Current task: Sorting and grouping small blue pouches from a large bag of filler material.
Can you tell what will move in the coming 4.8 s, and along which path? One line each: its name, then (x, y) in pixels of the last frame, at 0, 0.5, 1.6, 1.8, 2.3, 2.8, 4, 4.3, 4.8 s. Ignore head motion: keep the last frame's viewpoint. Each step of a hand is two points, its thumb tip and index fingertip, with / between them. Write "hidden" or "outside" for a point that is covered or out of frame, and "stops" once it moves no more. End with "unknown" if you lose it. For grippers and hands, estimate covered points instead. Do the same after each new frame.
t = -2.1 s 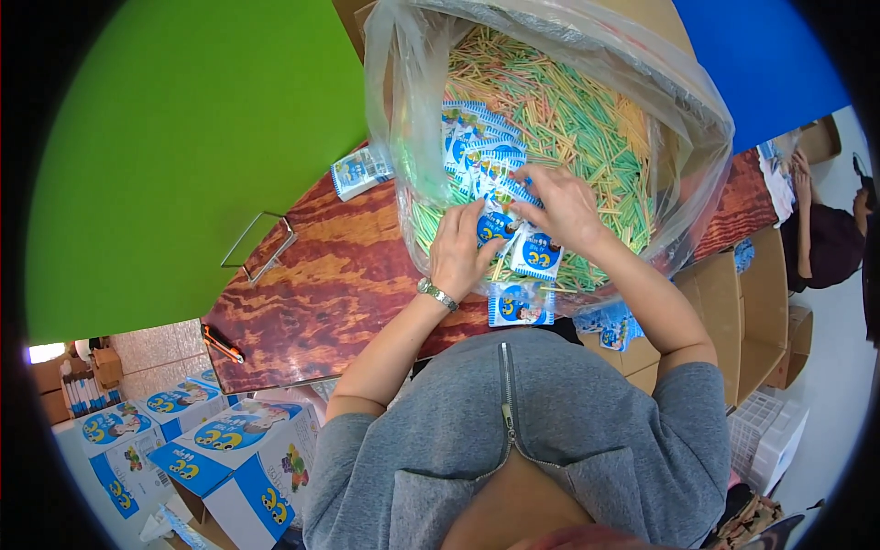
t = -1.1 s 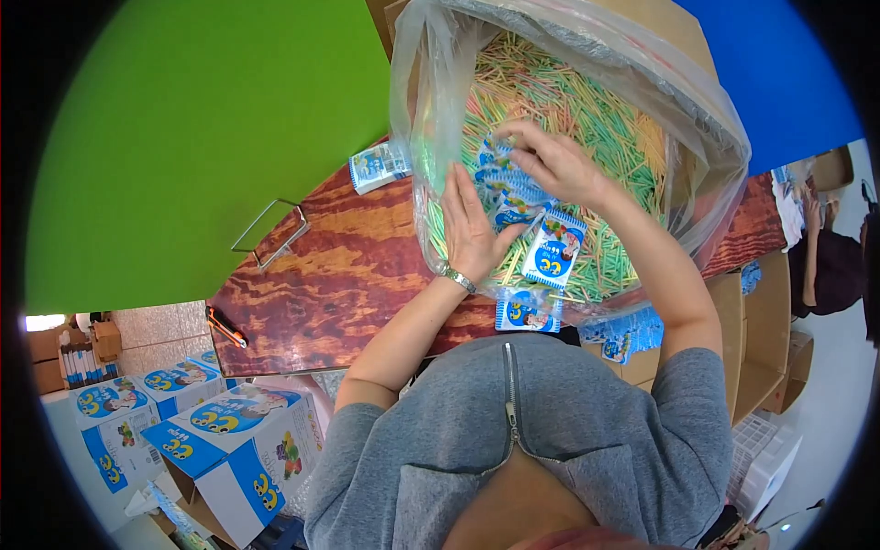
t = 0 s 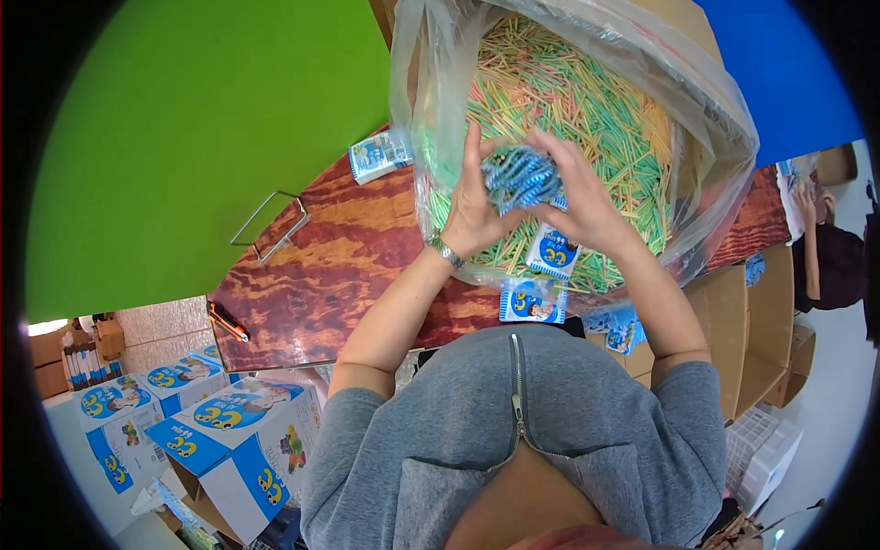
bunch of blue pouches: (523, 179) (521, 181) (650, 362) (608, 354) (602, 343) hidden hidden hidden hidden
blue and white pouch: (555, 249) (555, 249) (555, 249) (555, 249) (555, 249) (555, 249) (576, 227) (566, 225) (561, 227)
left hand: (526, 208)/(467, 129) (531, 217)/(480, 130) (645, 351)/(706, 303) (616, 328)/(655, 268) (587, 317)/(614, 265) (547, 264)/(561, 218) (563, 235)/(566, 232) (567, 233)/(557, 228) (551, 238)/(541, 233)
right hand: (532, 215)/(534, 136) (507, 225)/(541, 119) (643, 370)/(661, 366) (603, 358)/(620, 358) (594, 342)/(626, 354) (673, 334)/(682, 333) (587, 221)/(590, 210) (590, 216)/(588, 201) (580, 216)/(575, 199)

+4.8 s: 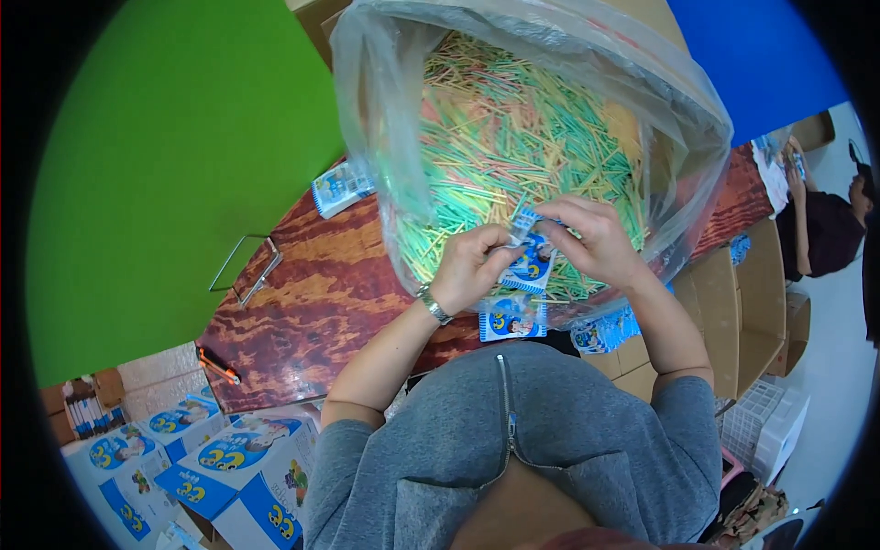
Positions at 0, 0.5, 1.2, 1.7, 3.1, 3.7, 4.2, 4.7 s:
blue and white pouch: (527, 241) (524, 223) (528, 218) (520, 117) (530, 169) (543, 159) (534, 165) (504, 179)
bunch of green candy sticks: hidden hidden hidden (564, 184) (582, 121) (580, 132) (578, 141) (566, 170)
left hand: (518, 252)/(508, 248) (513, 244)/(503, 246) (516, 240)/(508, 241) (526, 126)/(535, 119) (528, 178)/(542, 165) (536, 170)/(547, 160) (529, 176)/(540, 167) (482, 188)/(477, 182)
right hand: (544, 228)/(537, 211) (598, 149)/(598, 132) (577, 146)/(583, 133) (556, 159)/(549, 176) (573, 119)/(556, 119) (533, 142)/(524, 133) (555, 133)/(545, 159) (558, 189)/(573, 191)

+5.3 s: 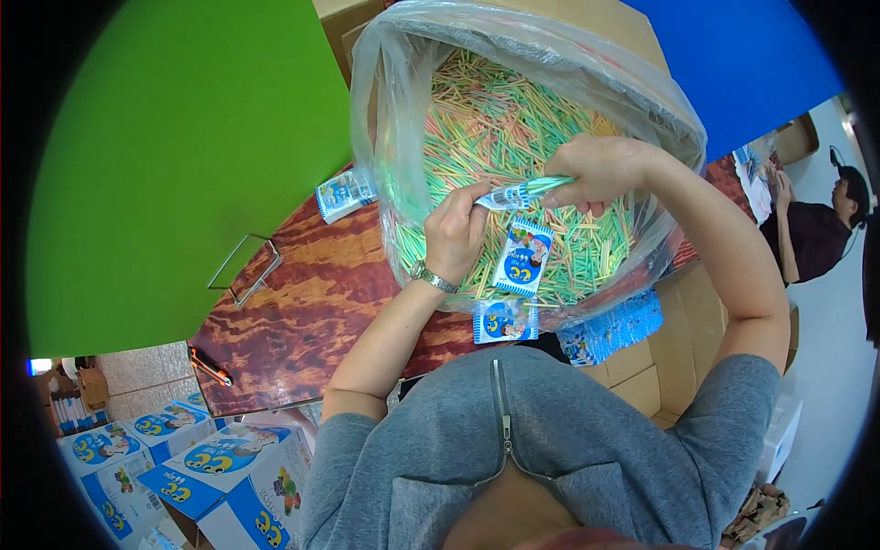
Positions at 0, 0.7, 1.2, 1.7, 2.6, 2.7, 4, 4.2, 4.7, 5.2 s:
blue and white pouch: (506, 198) (516, 178) (484, 207) (475, 197) stops
blue and white pouch: (524, 256) (524, 256) (524, 256) (522, 253) (526, 217) (523, 214) (516, 238) (510, 232) (491, 236) (482, 225)
left hand: (483, 203)/(484, 189) (499, 200)/(504, 178) (488, 218)/(489, 206) (476, 207)/(461, 187) (518, 220)/(512, 220) (516, 221)/(509, 223) (514, 247)/(498, 259) (504, 243)/(494, 251) (483, 244)/(482, 244) (478, 233)/(478, 231)
right hand: (546, 201)/(566, 201) (529, 187)/(508, 137) (535, 204)/(534, 182) (535, 233)/(547, 223) (533, 209)/(538, 196) (531, 207)/(533, 194) (527, 73)/(526, 49) (519, 45)/(515, 29) (477, 31)/(477, 21) (457, 30)/(456, 24)

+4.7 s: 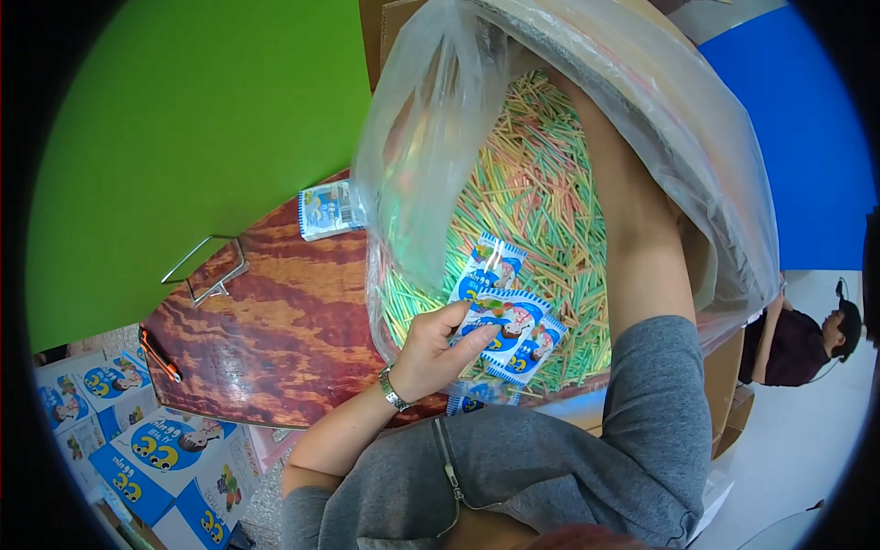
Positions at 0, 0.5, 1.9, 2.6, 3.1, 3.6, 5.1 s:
blue and white pouch: (500, 323) (494, 309) (510, 191) (546, 259) (518, 252) (523, 270) (504, 269)
bunch of yellow candy sticks: hidden hidden (586, 196) (598, 189) (605, 213) (608, 215) (594, 250)
left hand: (489, 334)/(487, 328) (488, 322)/(486, 313) (507, 192)/(521, 183) (544, 248)/(558, 233) (532, 255)/(550, 231) (524, 268)/(541, 244) (503, 275)/(491, 267)
right hand: (547, 42)/(549, 31) (525, 34)/(525, 25) (566, 174)/(554, 181) (574, 206)/(558, 198) (589, 217)/(567, 209) (583, 216)/(563, 216) (573, 271)/(566, 264)

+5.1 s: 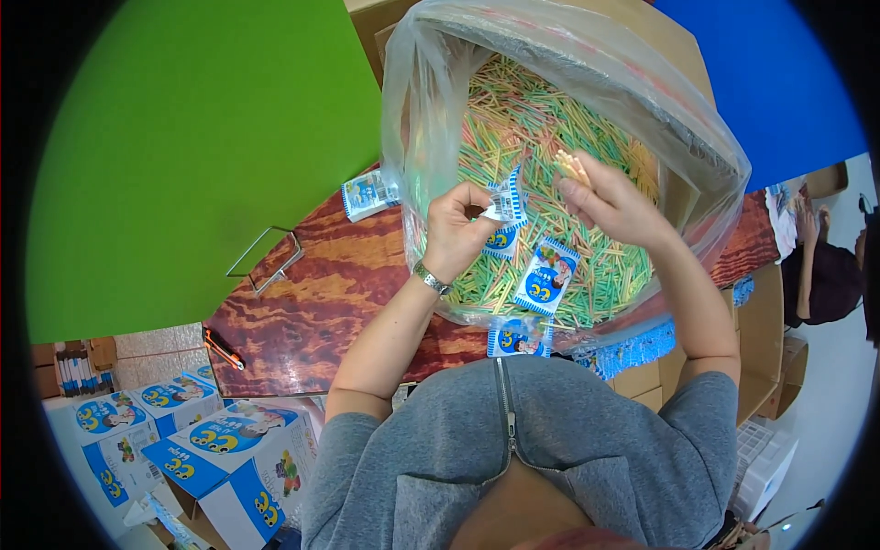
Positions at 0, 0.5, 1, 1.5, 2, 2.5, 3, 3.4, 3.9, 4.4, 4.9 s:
blue and white pouch: (505, 201) (512, 214) (505, 204) (501, 208) (507, 209) (498, 204) (500, 227) stops
blue and white pouch: (546, 276) (546, 276) (546, 276) (546, 276) (546, 276) (546, 276) (546, 276) (547, 275) (541, 260) (524, 253) (496, 217)
bunch of yellow candy sticks: (571, 169) (541, 182) (553, 189) (542, 194) hidden hidden hidden hidden hidden hidden hidden
left hand: (507, 208)/(497, 204) (516, 218)/(515, 221) (515, 224)/(498, 225) (494, 219)/(488, 211) (501, 222)/(500, 205) (511, 227)/(504, 199) (504, 259)/(510, 246) (509, 258)/(511, 246) (535, 259)/(532, 245) (517, 260)/(509, 259) (500, 232)/(497, 229)
right hand: (556, 187)/(554, 187) (524, 198)/(532, 184) (543, 210)/(524, 181) (541, 218)/(516, 167) (537, 224)/(504, 160) (523, 213)/(493, 165) (549, 216)/(551, 194) (559, 255)/(574, 243) (573, 244)/(571, 233) (528, 247)/(523, 230) (523, 195)/(514, 180)

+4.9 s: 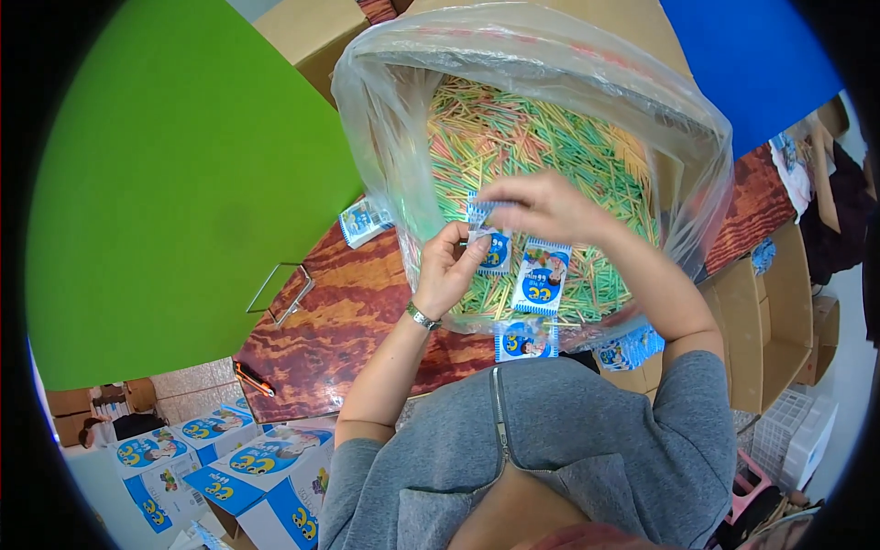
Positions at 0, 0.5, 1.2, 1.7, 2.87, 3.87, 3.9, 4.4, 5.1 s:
blue and white pouch: (478, 225) (488, 229) (473, 204) (479, 154) (480, 191) (449, 208) (449, 208) (447, 217) (486, 249)
bunch of pink candy sticks: hidden hidden hidden (541, 184) hidden (479, 189) (479, 190) (482, 198) hidden
left hand: (487, 240)/(485, 236) (491, 242)/(488, 241) (484, 212)/(486, 209) (483, 152)/(498, 148) (483, 209)/(484, 202) (461, 213)/(450, 208) (462, 214)/(450, 208) (469, 219)/(456, 209) (475, 255)/(472, 235)
right hand: (499, 200)/(489, 187) (513, 126)/(521, 112) (506, 97)/(510, 80) (510, 157)/(504, 169) (514, 195)/(500, 180) (512, 207)/(466, 167) (510, 206)/(464, 167) (501, 212)/(467, 172) (510, 228)/(493, 199)

